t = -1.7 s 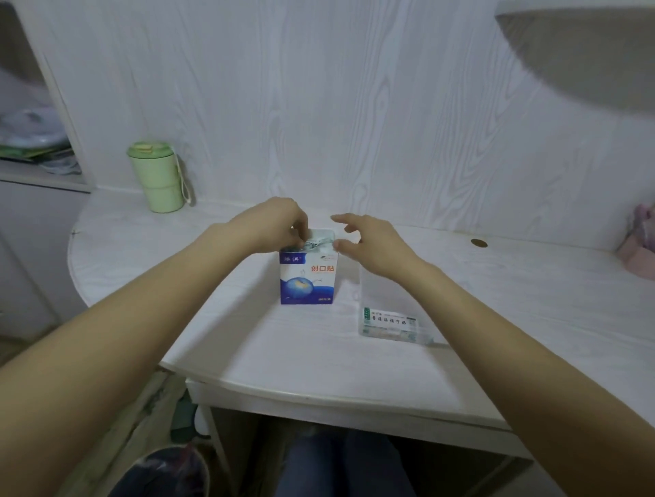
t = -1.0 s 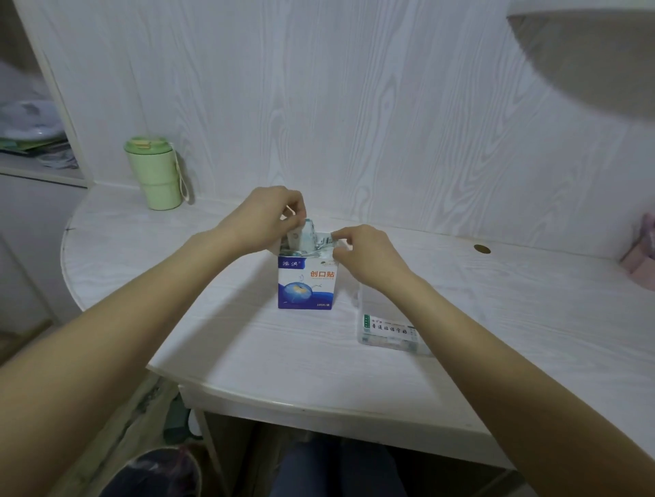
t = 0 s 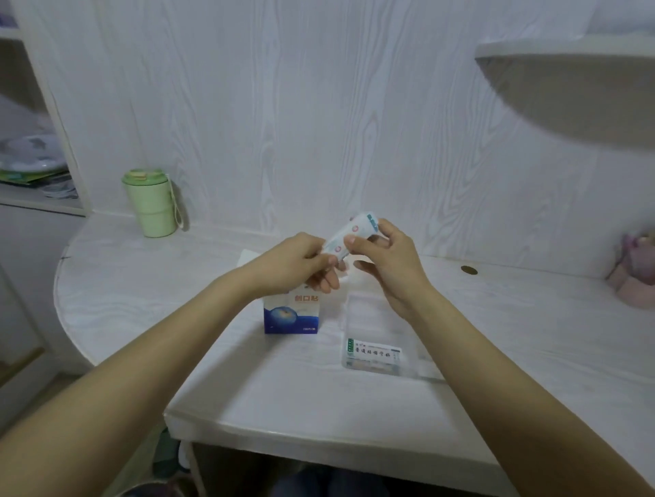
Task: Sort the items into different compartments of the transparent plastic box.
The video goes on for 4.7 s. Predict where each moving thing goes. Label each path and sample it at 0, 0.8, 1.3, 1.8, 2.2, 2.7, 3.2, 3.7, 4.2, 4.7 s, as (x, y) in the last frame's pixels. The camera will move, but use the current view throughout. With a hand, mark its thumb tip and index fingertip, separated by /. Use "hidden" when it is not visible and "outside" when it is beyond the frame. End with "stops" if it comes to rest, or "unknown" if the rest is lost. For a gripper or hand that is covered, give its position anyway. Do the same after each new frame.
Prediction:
bunch of wrapped bandages: (348, 240) (423, 314) (403, 303) (412, 304) (412, 301) (411, 297) (413, 304) (366, 289) (354, 287) (359, 294)
white and blue wrapped bandage: hidden (435, 324) (448, 343) (439, 367) (442, 371) (441, 370) (441, 370) (441, 370) hidden hidden
white and green wrapped bandage: hidden hidden hidden hidden hidden hidden (432, 331) (393, 331) (378, 352) (380, 358)
left hand: (333, 257)/(342, 270) (429, 317)/(440, 320) (405, 310)/(411, 310) (413, 311)/(420, 311) (414, 308)/(419, 307) (413, 306)/(418, 305) (416, 306)/(422, 308) (368, 293)/(374, 290) (355, 289)/(362, 290) (364, 302)/(369, 299)
right hand: (346, 237)/(349, 230) (440, 325)/(448, 316) (465, 335)/(464, 335) (447, 355)/(449, 355) (452, 353)/(442, 359) (447, 351)/(438, 346) (439, 322)/(440, 320) (406, 330)/(402, 320) (390, 341)/(389, 342) (387, 302)/(390, 293)

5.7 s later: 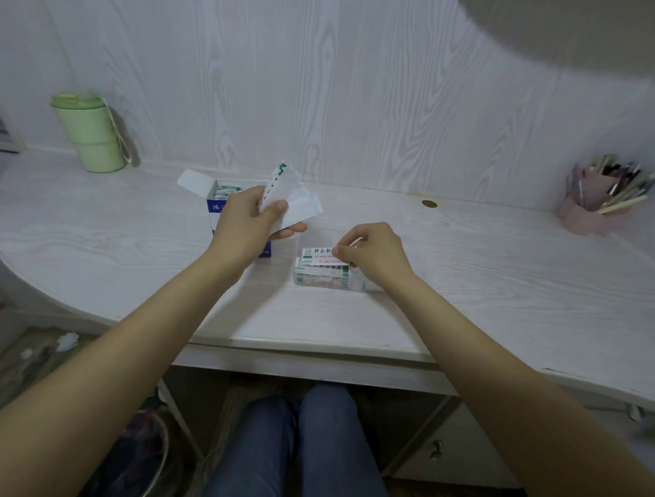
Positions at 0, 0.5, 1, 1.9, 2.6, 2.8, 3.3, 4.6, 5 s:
bunch of wrapped bandages: (287, 199) (294, 201) (303, 209) (281, 211) (277, 206) (278, 207) (309, 232) (286, 212) (300, 222)
white and green wrapped bandage: (326, 256) (319, 267) (324, 267) (324, 267) hidden hidden hidden hidden hidden
white and green wrapped bandage: hidden hidden (322, 227) (324, 225) (317, 263) (316, 265) (334, 267) hidden hidden
left hand: (280, 200)/(291, 194) (288, 201)/(298, 201) (307, 215)/(315, 207) (294, 223)/(299, 221) (284, 218)/(290, 217) (285, 219)/(291, 218) (316, 238)/(327, 244) (277, 206)/(294, 220) (306, 225)/(313, 226)
right hand: (334, 251)/(338, 253) (321, 261)/(331, 262) (329, 219)/(329, 219) (339, 200)/(332, 218) (329, 262)/(323, 257) (325, 262)/(320, 263) (321, 227)/(326, 223) (332, 259)/(331, 258) (320, 228)/(321, 217)

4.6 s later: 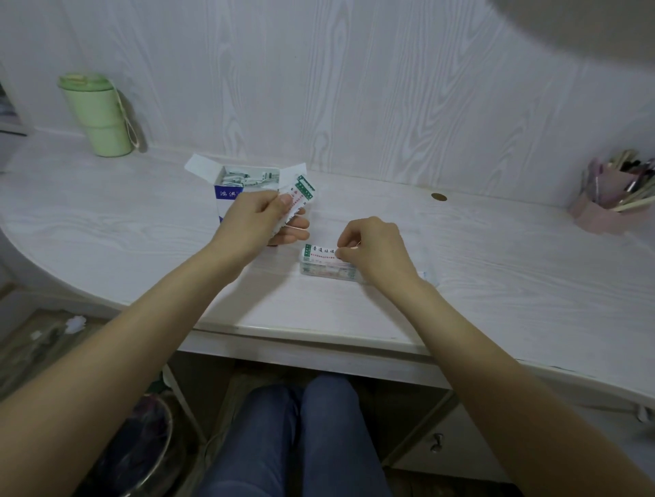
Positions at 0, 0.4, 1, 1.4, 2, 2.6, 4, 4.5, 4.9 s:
bunch of wrapped bandages: (295, 200) (309, 210) (312, 204) (289, 194) (294, 196) (318, 218) (330, 257) stops
white and green wrapped bandage: hidden hidden (322, 226) (337, 244) (328, 254) (334, 256) hidden hidden hidden
left hand: (285, 194)/(303, 208) (314, 214)/(322, 215) (317, 212)/(321, 223) (285, 196)/(294, 203) (291, 196)/(300, 205) (316, 210)/(330, 237) (320, 246)/(322, 236) (322, 247)/(320, 241) (299, 198)/(302, 185)
right hand: (340, 250)/(339, 248) (329, 217)/(330, 206) (341, 214)/(349, 204) (354, 234)/(353, 231) (341, 253)/(334, 249) (334, 218)/(335, 214) (346, 252)/(343, 247) (340, 254)/(338, 250) (331, 197)/(327, 190)

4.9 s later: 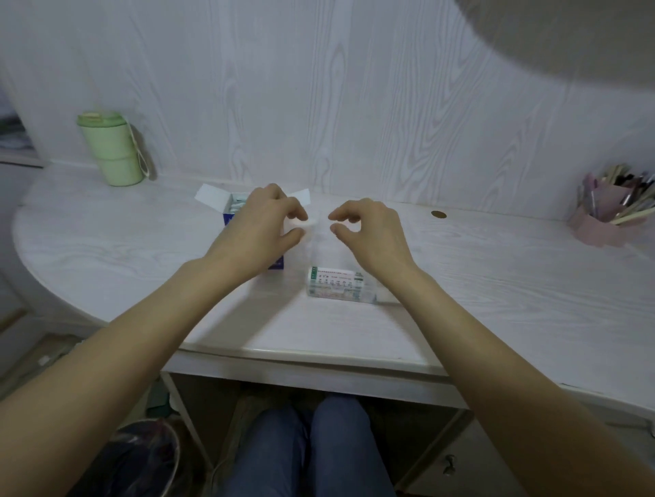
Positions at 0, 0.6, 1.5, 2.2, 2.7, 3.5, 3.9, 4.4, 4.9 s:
blue and white bandage carton: (242, 217) (242, 217) (248, 241) (254, 239) (258, 233) stops
small bunch of wrapped bandages: hidden hidden hidden (270, 198) (304, 188) (379, 227) (378, 222) (364, 208) (365, 208)
white and green wrapped bandage: hidden hidden hidden hidden hidden hidden hidden (396, 235) (397, 268)
left hand: (303, 224)/(306, 211) (253, 238)/(253, 182) (248, 246)/(250, 204) (247, 238)/(252, 203) (291, 181)/(295, 157) (368, 226)/(374, 221) (365, 216)/(373, 219) (351, 206)/(361, 209) (350, 206)/(362, 209)
right hand: (334, 221)/(330, 214) (291, 200)/(286, 196) (266, 200)/(267, 196) (276, 193)/(272, 191) (315, 190)/(308, 181) (399, 226)/(399, 216) (404, 223)/(403, 220) (404, 233)/(408, 232) (405, 260)/(397, 258)

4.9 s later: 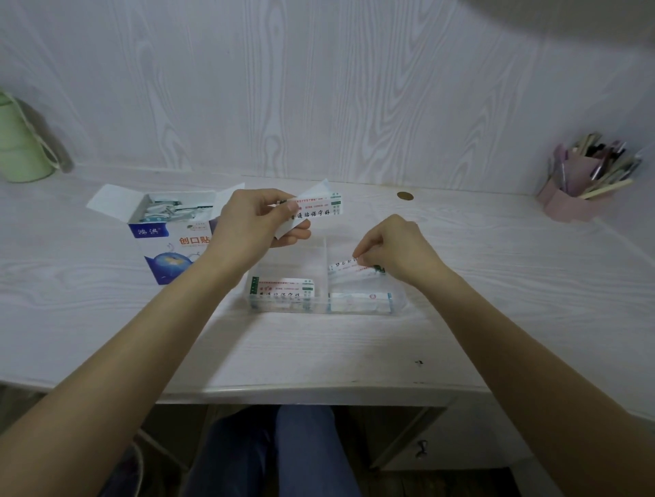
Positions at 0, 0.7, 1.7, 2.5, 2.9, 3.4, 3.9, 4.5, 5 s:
small bunch of wrapped bandages: (310, 206) (317, 210) (323, 211) (326, 218) (363, 248) (361, 295) (363, 302) (357, 303) (357, 303)
white and green wrapped bandage: hidden hidden (361, 264) (352, 279) stops
left hand: (292, 204)/(305, 207) (301, 207)/(313, 211) (318, 213)/(325, 212) (320, 218)/(326, 214) (355, 247)/(360, 238) (340, 269)/(348, 264) (360, 273)/(347, 276) (227, 204)/(226, 187) (176, 249)/(169, 176)
right hand: (363, 259)/(354, 257) (360, 259)/(350, 270) (374, 254)/(370, 252) (356, 255)/(350, 249) (374, 247)/(370, 241) (378, 281)/(378, 274) (373, 284)/(370, 279) (270, 202)/(257, 196) (219, 198)/(210, 196)

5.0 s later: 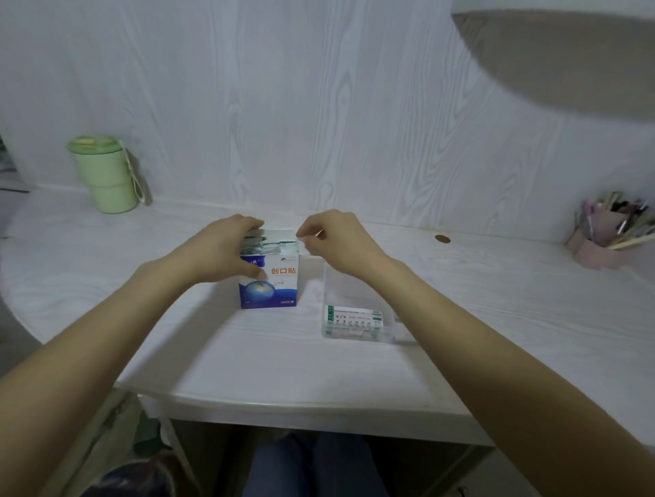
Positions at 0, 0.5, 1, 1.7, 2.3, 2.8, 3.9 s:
bunch of green-printed bandages: hidden hidden hidden hidden (245, 223) (294, 202) (424, 257)
left hand: (266, 278)/(261, 216) (266, 276)/(259, 246) (249, 258)/(246, 261) (261, 239)/(257, 233) (240, 198)/(240, 200) (288, 189)/(306, 217) (390, 234)/(399, 249)
right hand: (308, 237)/(298, 234) (279, 262)/(276, 258) (279, 258)/(275, 258) (277, 245)/(279, 245) (243, 234)/(247, 219) (292, 195)/(289, 191) (409, 249)/(409, 247)

